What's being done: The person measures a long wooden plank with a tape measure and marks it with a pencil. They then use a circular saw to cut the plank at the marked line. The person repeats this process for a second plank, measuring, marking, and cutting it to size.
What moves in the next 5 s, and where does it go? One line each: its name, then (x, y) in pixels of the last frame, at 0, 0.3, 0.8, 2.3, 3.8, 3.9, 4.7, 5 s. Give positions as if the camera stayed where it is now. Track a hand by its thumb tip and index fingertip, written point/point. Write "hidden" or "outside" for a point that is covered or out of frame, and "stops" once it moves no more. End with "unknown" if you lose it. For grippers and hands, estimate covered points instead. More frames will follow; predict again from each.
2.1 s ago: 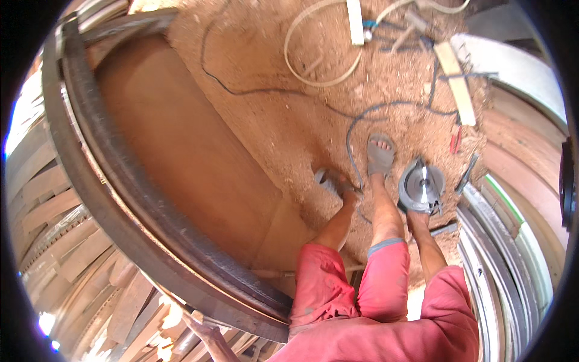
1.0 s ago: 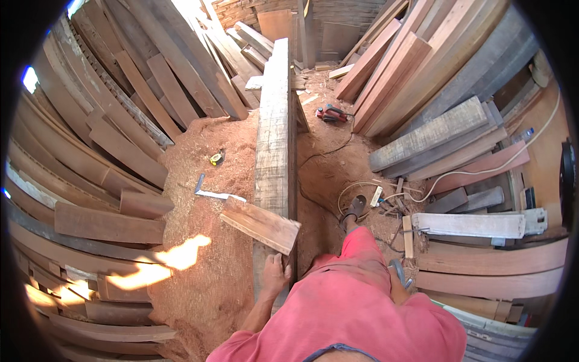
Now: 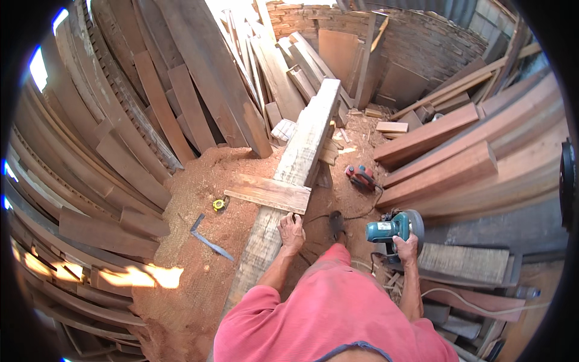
teal circular saw: (396, 233) (380, 186) (374, 148) (381, 138) (342, 120) (342, 119) (346, 113) (351, 107)
wooden T-shaped saw guide: (269, 193) (280, 168) (293, 140) stops
left hand: (301, 229)/(297, 215) (309, 202)/(307, 189) (326, 178)/(321, 156) (325, 175)/(321, 157) (325, 177)/(303, 163) (324, 177)/(303, 162) (324, 177)/(320, 160) (324, 177)/(320, 161)
right hand: (396, 237)/(399, 236) (381, 194)/(382, 192) (376, 155)/(378, 154) (382, 139)/(383, 141) (349, 126)/(346, 124) (349, 125)/(345, 123) (353, 118)/(348, 117) (361, 111)/(359, 110)

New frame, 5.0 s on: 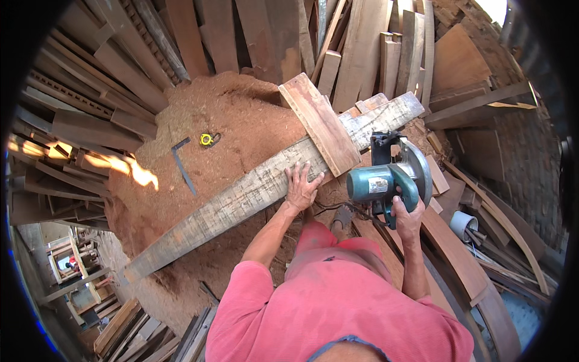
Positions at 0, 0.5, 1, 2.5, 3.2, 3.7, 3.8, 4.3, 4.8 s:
teal circular saw: (391, 179) (392, 199) (374, 183) (355, 174) (350, 168) (346, 161) (345, 161) (342, 156) (338, 151)
wooden T-shaped saw guide: (319, 124) (319, 125) (316, 123) (316, 121) (316, 120) (315, 119) (315, 118) (314, 117) (313, 112)
left hand: (313, 192)/(322, 175) (311, 192)/(321, 176) (311, 191)/(322, 175) (314, 195)/(301, 165) stops
right hand: (393, 198)/(395, 190) (389, 211)/(390, 199) (370, 200)/(371, 189) (358, 199)/(357, 189) (354, 192)/(353, 184) (350, 185)/(348, 175) (350, 184)/(347, 174) (346, 178)/(344, 167) (343, 172)/(340, 161)

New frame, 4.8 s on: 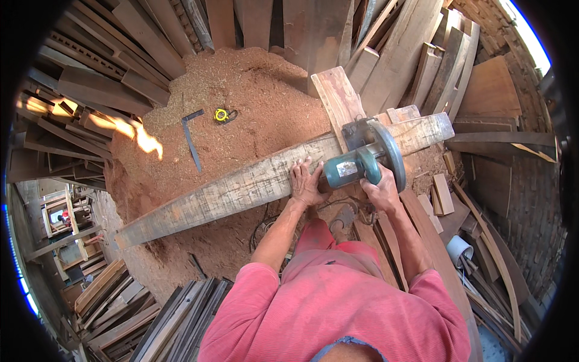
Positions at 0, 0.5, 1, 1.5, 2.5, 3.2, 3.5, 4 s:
teal circular saw: (365, 158) (363, 152) (362, 146) (359, 140) (354, 125) (348, 109) (345, 105) (340, 93)
wooden T-shaped saw guide: (342, 109) (340, 105) (338, 99) (337, 94) (332, 86) (352, 155) (358, 157) (358, 151)
right hand: (365, 182)/(364, 168) (363, 175)/(361, 161) (361, 167)/(360, 158) (358, 160)/(357, 150) (353, 145)/(350, 130) (346, 126)/(346, 117) (344, 121)/(345, 114) (338, 105)/(340, 99)

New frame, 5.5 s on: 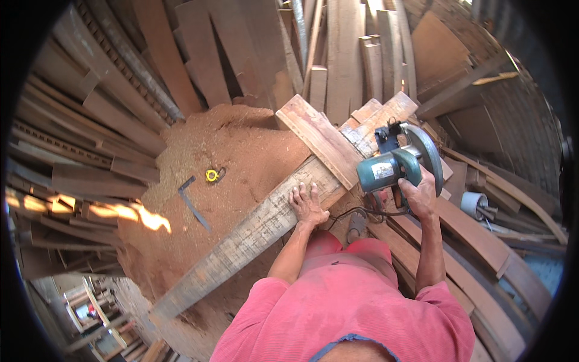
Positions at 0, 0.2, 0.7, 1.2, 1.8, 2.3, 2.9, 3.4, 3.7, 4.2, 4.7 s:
teal circular saw: (401, 164) (409, 195) (376, 267) (358, 286) (366, 270) (363, 259) (358, 246) (359, 237) stops
wooden T-shaped saw guide: (321, 140) (322, 140) (317, 140) (306, 135) (296, 131) (289, 132) (270, 141) (278, 142) (294, 143) (322, 143) (291, 184)
left hand: (325, 212)/(313, 184) (324, 212)/(314, 181) (318, 213)/(322, 179) (310, 208)/(314, 176) (300, 208)/(310, 177) (302, 213)/(322, 186) (303, 218)/(321, 191) (304, 217)/(323, 191) (307, 217)/(323, 190) (321, 216)/(336, 191) (286, 251)/(285, 232)
right hand: (402, 182)/(401, 166) (406, 208)/(409, 196) (371, 269)/(377, 262) (347, 282)/(351, 280) (353, 266)/(356, 264) (351, 255)/(355, 253) (346, 239)/(352, 236) (342, 238)/(345, 232) (334, 235)/(335, 234) (336, 205)/(332, 204) (295, 231)/(293, 231)

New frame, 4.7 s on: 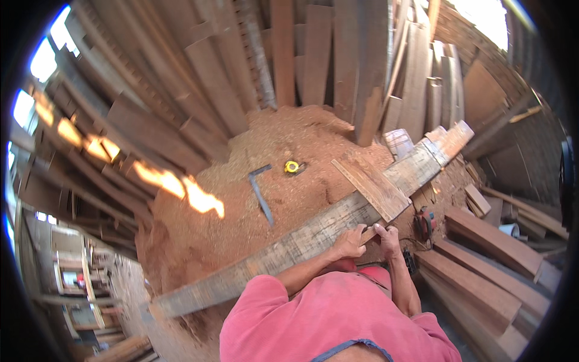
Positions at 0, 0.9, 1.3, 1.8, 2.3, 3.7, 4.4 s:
wooden T-shaped saw guide: (371, 186) (214, 216) stops
long weathered wooden plank: (312, 238) (312, 238) (312, 238) (325, 221) (287, 244) (250, 267) (219, 291)
left hand: (363, 246)/(363, 228) (247, 232)/(236, 230) (310, 227)/(300, 218) (316, 230)/(312, 231) (316, 228)/(302, 219) (263, 260)/(248, 253) (280, 251)/(268, 242)
right hand: (376, 225)/(372, 226) (364, 226)/(384, 208) (362, 231)/(385, 214) (359, 228)/(381, 211) (356, 223)/(372, 213) (366, 195)/(379, 190) (358, 203)/(362, 204)

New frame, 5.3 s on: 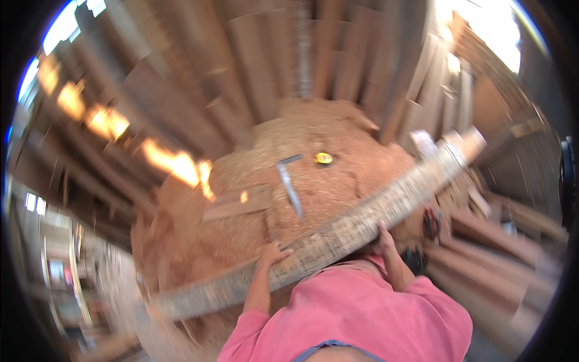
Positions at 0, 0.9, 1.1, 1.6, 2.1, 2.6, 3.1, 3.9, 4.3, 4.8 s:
long weathered wooden plank: (321, 246) (332, 252) (321, 252) (322, 241) (299, 252) (274, 257) (258, 264) (257, 261) (255, 262) (250, 263)
left hand: (293, 252)/(280, 246) (281, 260)/(274, 256) (278, 256)/(274, 255) (275, 245)/(273, 250) (279, 247)/(276, 254) (277, 239)/(272, 240) (227, 300)/(235, 299) (241, 281)/(245, 269) stops
right hand: (381, 222)/(370, 225) (381, 231)/(377, 240) (375, 229)/(376, 240) (359, 229)/(375, 229) (314, 259)/(309, 238) (316, 255)/(310, 229) (324, 250)/(315, 224) (327, 245)/(319, 221) (310, 257)/(298, 226) (317, 247)/(303, 224)

